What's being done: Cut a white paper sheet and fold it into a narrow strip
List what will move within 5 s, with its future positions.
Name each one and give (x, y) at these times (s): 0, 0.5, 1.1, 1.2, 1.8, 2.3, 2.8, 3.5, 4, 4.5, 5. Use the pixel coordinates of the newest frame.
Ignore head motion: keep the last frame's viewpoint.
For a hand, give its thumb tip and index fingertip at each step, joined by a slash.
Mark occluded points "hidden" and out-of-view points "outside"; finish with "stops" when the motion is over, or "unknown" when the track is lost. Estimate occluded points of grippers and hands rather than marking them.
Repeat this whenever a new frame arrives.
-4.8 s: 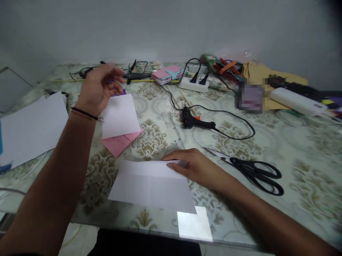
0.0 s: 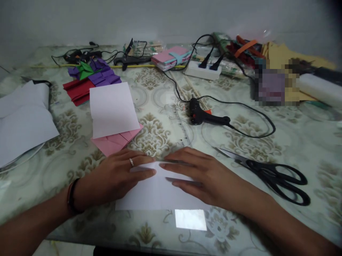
white creased paper sheet: (158, 186) (158, 184) (157, 184) (157, 184) (156, 182) (156, 183) (155, 180) (156, 196) (149, 191) (147, 178) (147, 177)
left hand: (141, 171)/(155, 173) (140, 172)/(153, 171) (139, 165)/(154, 163) (137, 165)/(155, 165) (132, 163)/(157, 165) (126, 163)/(157, 167) (126, 161)/(153, 169) (142, 190)/(168, 193) (150, 191)/(160, 187) (149, 182)/(157, 177) (147, 179)/(155, 175)
right hand: (173, 181)/(160, 167) (173, 168)/(162, 161) (176, 166)/(160, 162) (176, 165)/(161, 161) (175, 167)/(156, 162) (175, 166)/(157, 163) (175, 168)/(160, 164) (178, 196)/(168, 193) (169, 192)/(162, 171) (175, 201)/(161, 189) (187, 214)/(168, 202)

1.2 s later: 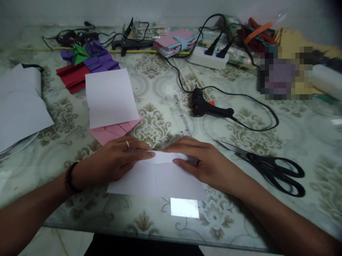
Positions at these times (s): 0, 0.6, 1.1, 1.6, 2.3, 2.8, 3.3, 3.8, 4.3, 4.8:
white creased paper sheet: (156, 175) (155, 174) (155, 174) (154, 171) (154, 187) (147, 182) (146, 170) (146, 168) stops
left hand: (136, 156)/(155, 156) (130, 154)/(156, 156) (125, 155)/(157, 159) (125, 153)/(152, 161) (140, 181)/(167, 184) (149, 182)/(158, 178) (147, 173)/(155, 168) (146, 170)/(154, 166) (147, 169)/(157, 160) (134, 147)/(135, 126)
right hand: (175, 157)/(160, 153) (174, 158)/(156, 153) (174, 158)/(157, 154) (175, 159)/(159, 156) (177, 187)/(167, 184) (168, 183)/(161, 162) (174, 192)/(160, 180) (185, 204)/(166, 192) (182, 208)/(161, 198) (180, 207)/(160, 195)

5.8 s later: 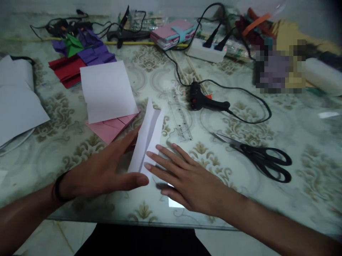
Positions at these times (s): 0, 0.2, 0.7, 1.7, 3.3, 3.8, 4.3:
white creased paper sheet: (146, 145) (148, 140) (149, 142) (161, 125) (166, 137) (160, 120) (165, 119)
left hand: (152, 181)/(155, 126) (143, 162)/(152, 129) (130, 155)/(139, 125) unknown
right hand: (159, 190)/(145, 167) (161, 169)/(146, 151) (172, 155)/(169, 156) (212, 127)/(205, 130) unknown

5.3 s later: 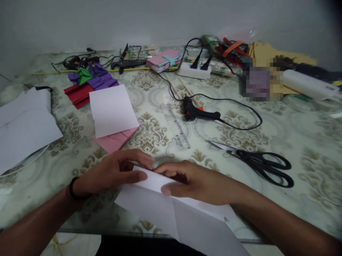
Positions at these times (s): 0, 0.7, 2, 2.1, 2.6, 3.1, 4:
white creased paper sheet: (172, 206) (157, 183) (151, 170) (151, 169) (153, 168) stops
left hand: (147, 173)/(153, 166) (144, 169)/(150, 162) (137, 164)/(149, 163) (136, 164)/(150, 162) (136, 162)/(154, 155) (141, 167)/(147, 153) (138, 163)/(148, 148)
right hand: (161, 191)/(149, 179) (169, 169)/(154, 164) (160, 174)/(150, 156) (159, 175)/(150, 155) (170, 161)/(152, 154) (157, 176)/(148, 154) (169, 159)/(151, 154)

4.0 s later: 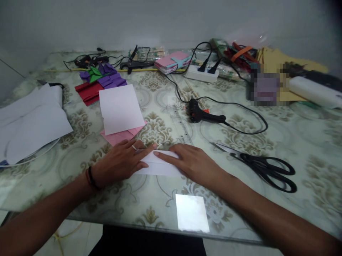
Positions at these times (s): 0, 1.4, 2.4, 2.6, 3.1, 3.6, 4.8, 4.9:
white creased paper sheet: (157, 164) (171, 170) (159, 169) (158, 169) (158, 169) (161, 168) stops
left hand: (143, 160)/(153, 146) (149, 164)/(159, 153) (149, 164)/(154, 151) (148, 164)/(153, 152) (148, 166)/(151, 153) (147, 166)/(154, 154) (145, 166)/(158, 149) (145, 166)/(157, 149)
right hand: (174, 158)/(156, 152) (173, 168)/(172, 150) (190, 158)/(177, 130) (187, 158)/(186, 122) (188, 157)/(179, 130) (183, 161)/(176, 138) (175, 162)/(178, 150) (176, 162)/(179, 150)

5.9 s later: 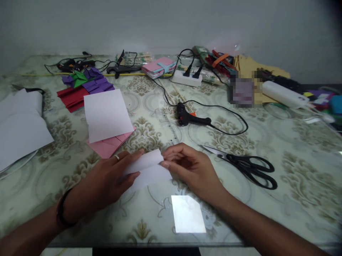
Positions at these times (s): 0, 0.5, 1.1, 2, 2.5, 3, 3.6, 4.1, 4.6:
white creased paper sheet: (142, 172) (142, 173) (132, 200) (152, 163) (155, 102) (150, 133) (147, 123) (152, 115) (158, 110)
left hand: (134, 172)/(142, 152) (133, 173)/(149, 154) (138, 179)/(146, 177) (136, 168)/(139, 168) (134, 105)/(141, 120) (142, 131)/(142, 140) (143, 123)/(113, 139) (146, 121)/(135, 137) (150, 114)/(144, 131)
right hand: (159, 163)/(162, 157) (161, 164)/(162, 165) (156, 183)/(156, 184) (166, 173)/(155, 173) unknown

